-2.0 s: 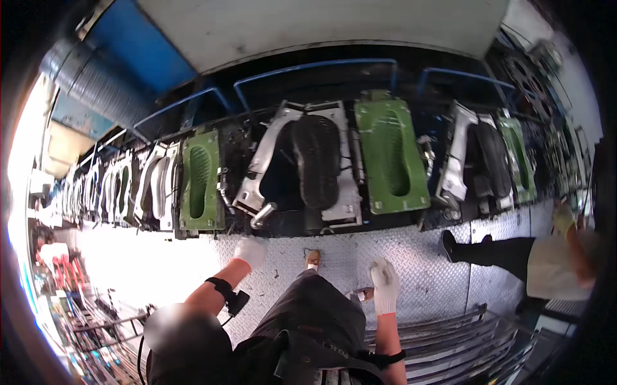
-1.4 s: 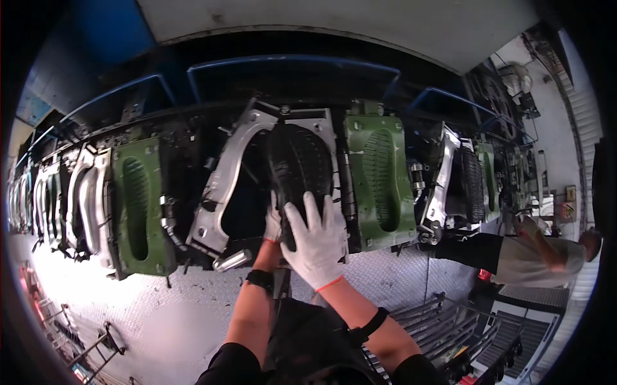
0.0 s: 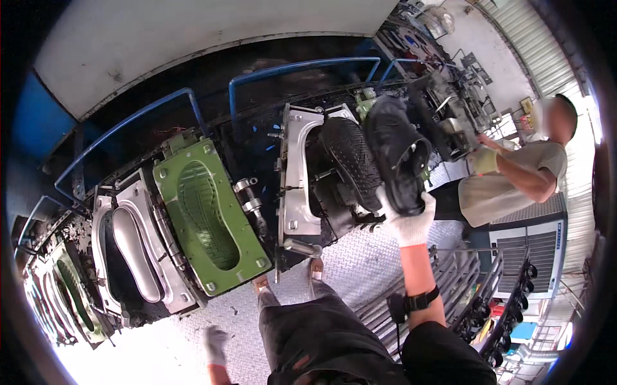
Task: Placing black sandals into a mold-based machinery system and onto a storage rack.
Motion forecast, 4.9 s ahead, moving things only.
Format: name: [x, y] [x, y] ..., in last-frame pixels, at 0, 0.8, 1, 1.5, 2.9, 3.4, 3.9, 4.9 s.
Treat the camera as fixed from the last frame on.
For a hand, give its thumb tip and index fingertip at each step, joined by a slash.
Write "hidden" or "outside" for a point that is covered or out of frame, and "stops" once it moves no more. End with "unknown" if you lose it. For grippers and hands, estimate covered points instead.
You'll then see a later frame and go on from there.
black sandal: [397, 154] [420, 144] [420, 144] [420, 144] [493, 198] [512, 250] hidden hidden
black sandal: [352, 162] [334, 170] [391, 145] [417, 99] [503, 215] [509, 262] hidden hidden
black sandal: hidden hidden hidden hidden hidden hidden [415, 104] [427, 106]
silver shoe last: hidden hidden hidden [330, 210] hidden hidden hidden [392, 108]
left hand: [203, 329]/[213, 326] [312, 207]/[321, 199] [314, 212]/[322, 205] [313, 238]/[321, 231] [478, 199]/[479, 198] [501, 266]/[499, 266] [455, 219]/[451, 219] [412, 164]/[404, 162]
right hand: [420, 191]/[403, 175] [403, 201]/[407, 178] [351, 208]/[352, 177] [446, 125]/[430, 115] [442, 233]/[436, 231] [446, 252]/[442, 251] [436, 234]/[431, 233] [429, 138]/[429, 116]

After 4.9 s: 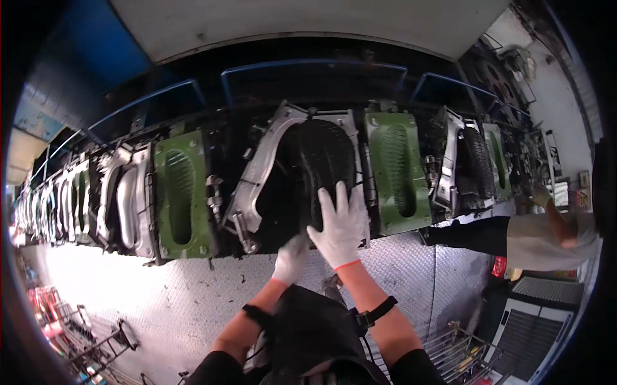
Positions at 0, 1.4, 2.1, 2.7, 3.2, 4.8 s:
black sandal: [325, 171] [513, 180] [511, 176] [511, 176] [511, 176] hidden
black sandal: [478, 164] [478, 164] [475, 157] [518, 137] [500, 181] hidden
silver shoe last: hidden hidden hidden [431, 201] [469, 151] [469, 151]
left hand: [302, 246]/[300, 237] [269, 245]/[275, 239] [437, 182]/[438, 178] [422, 223]/[420, 219] [464, 175]/[460, 170] [523, 247]/[519, 247]
right hand: [313, 228]/[323, 192] [509, 202]/[502, 191] [471, 195]/[479, 172] [520, 164]/[516, 153] [497, 206]/[494, 201] [493, 254]/[489, 251]

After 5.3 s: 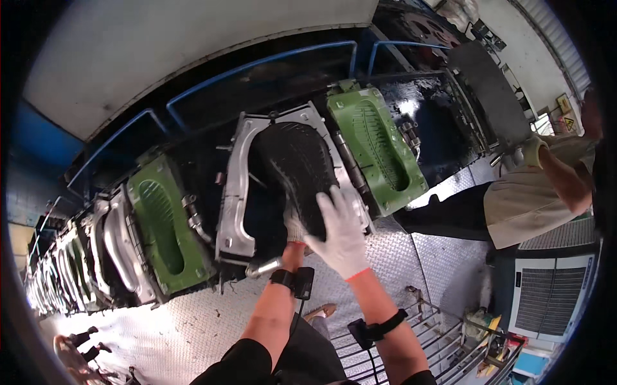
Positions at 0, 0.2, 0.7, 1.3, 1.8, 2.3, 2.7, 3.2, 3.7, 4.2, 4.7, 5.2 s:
black sandal: [299, 175] [297, 163] [327, 90] [418, 169] [497, 131] [487, 134] [486, 133] [486, 133] [486, 133] [482, 126] [540, 181] [569, 251]
black sandal: hidden hidden [453, 122] [453, 122] [453, 122] [453, 122] [453, 123] [472, 99] [507, 115] [496, 135] [543, 202] [567, 259]
silver shoe last: hidden hidden [310, 225] [305, 170] [316, 168] [316, 168] [316, 168] [316, 168] [316, 168] hidden hidden hidden
silver shoe last: hidden hidden hidden hidden hidden hidden hidden [430, 177] [413, 149] [456, 115] stops
left hand: [293, 203]/[296, 193] [295, 204]/[303, 197] [285, 251]/[296, 246] [271, 199]/[283, 190] [404, 251]/[403, 254] [402, 213]/[405, 214] [425, 165]/[420, 160] [425, 168]/[416, 163] [411, 178]/[406, 172] [486, 152]/[479, 147] [532, 191]/[532, 187] [566, 259]/[564, 260]
right hand: [313, 236]/[324, 198] [305, 229]/[311, 192] [355, 140]/[363, 125] [431, 229]/[411, 214] [498, 163]/[485, 153] [495, 163]/[481, 159] [466, 156]/[467, 136] [461, 128]/[463, 106] [517, 141]/[504, 131] [494, 161]/[488, 154] [494, 220]/[493, 213] [512, 246]/[511, 241]

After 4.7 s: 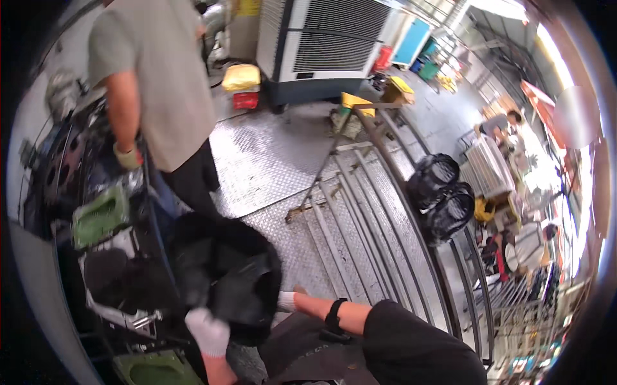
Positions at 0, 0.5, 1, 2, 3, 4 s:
black sandal: [200, 265] [370, 101] hidden hidden hidden hidden
black sandal: [246, 279] [389, 128] hidden hidden hidden hidden
black sandal: [111, 277] [111, 277] [111, 277] [91, 287] [115, 190] [117, 125]
left hand: [225, 308]/[217, 316] [381, 108]/[378, 107] [220, 257]/[222, 254] [154, 300]/[152, 293] [172, 269]/[178, 264] [150, 184]/[151, 187]
right hand: [268, 307]/[257, 301] [315, 274]/[306, 262] [252, 251]/[248, 249] [118, 291]/[96, 281] [135, 169]/[131, 186] [131, 122]/[128, 116]

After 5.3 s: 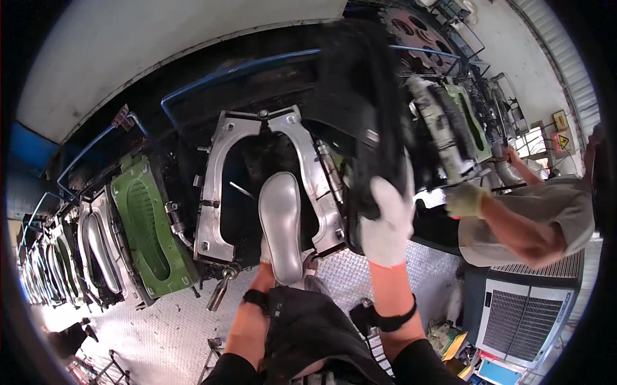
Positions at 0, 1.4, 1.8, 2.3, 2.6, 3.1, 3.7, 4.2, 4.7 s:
black sandal: [359, 212] [458, 377] outside hidden outside hidden hidden hidden hidden
black sandal: [364, 116] outside outside hidden outside hidden hidden hidden hidden
silver shoe last: [281, 227] hidden hidden hidden hidden [272, 166] stops
left hand: [272, 250]/[282, 243] [427, 378]/[425, 367] outside/[407, 376] outside outside outside/[404, 384] [412, 219]/[411, 213] [406, 214]/[399, 215] [403, 209]/[397, 211]
right hand: [374, 184]/[387, 148] [374, 326]/[378, 317] [366, 358]/[369, 354] [366, 354]/[369, 350] [348, 361]/[352, 356] [371, 354]/[373, 347] [406, 284]/[408, 273] [430, 177]/[431, 166] [456, 158]/[456, 140]

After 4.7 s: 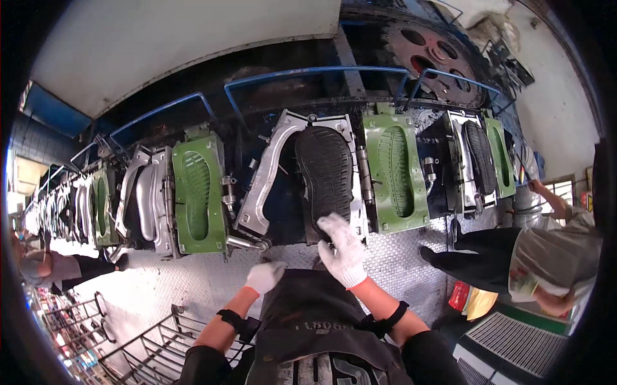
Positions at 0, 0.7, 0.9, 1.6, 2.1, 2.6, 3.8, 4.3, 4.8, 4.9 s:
black sandal: [325, 178] [325, 172] [326, 165] [436, 203] [507, 171] [498, 175] [530, 163] stops
black sandal: [480, 157] [480, 157] [480, 157] [480, 157] [480, 157] [480, 157] [479, 156] [504, 129] [515, 182] [506, 185]
silver shoe last: hidden hidden [307, 232] [330, 175] stops
silver shoe last: hidden hidden hidden hidden hidden hidden hidden [456, 189] [498, 156] [498, 156]
left hand: [279, 267]/[278, 265] [304, 210]/[315, 206] [296, 226]/[308, 223] [301, 182]/[314, 181] [384, 268]/[385, 274] [414, 154]/[413, 155] [444, 176]/[444, 170] [438, 218]/[435, 211] [462, 173]/[458, 171] [496, 192]/[493, 185]
right hand: [324, 242]/[324, 222] [311, 229]/[317, 194] [312, 216]/[329, 179] [440, 250]/[431, 226] [510, 200]/[507, 189] [503, 208]/[501, 203] [470, 188]/[477, 165] [509, 154]/[510, 139] [514, 208]/[510, 193] [502, 211]/[499, 198]

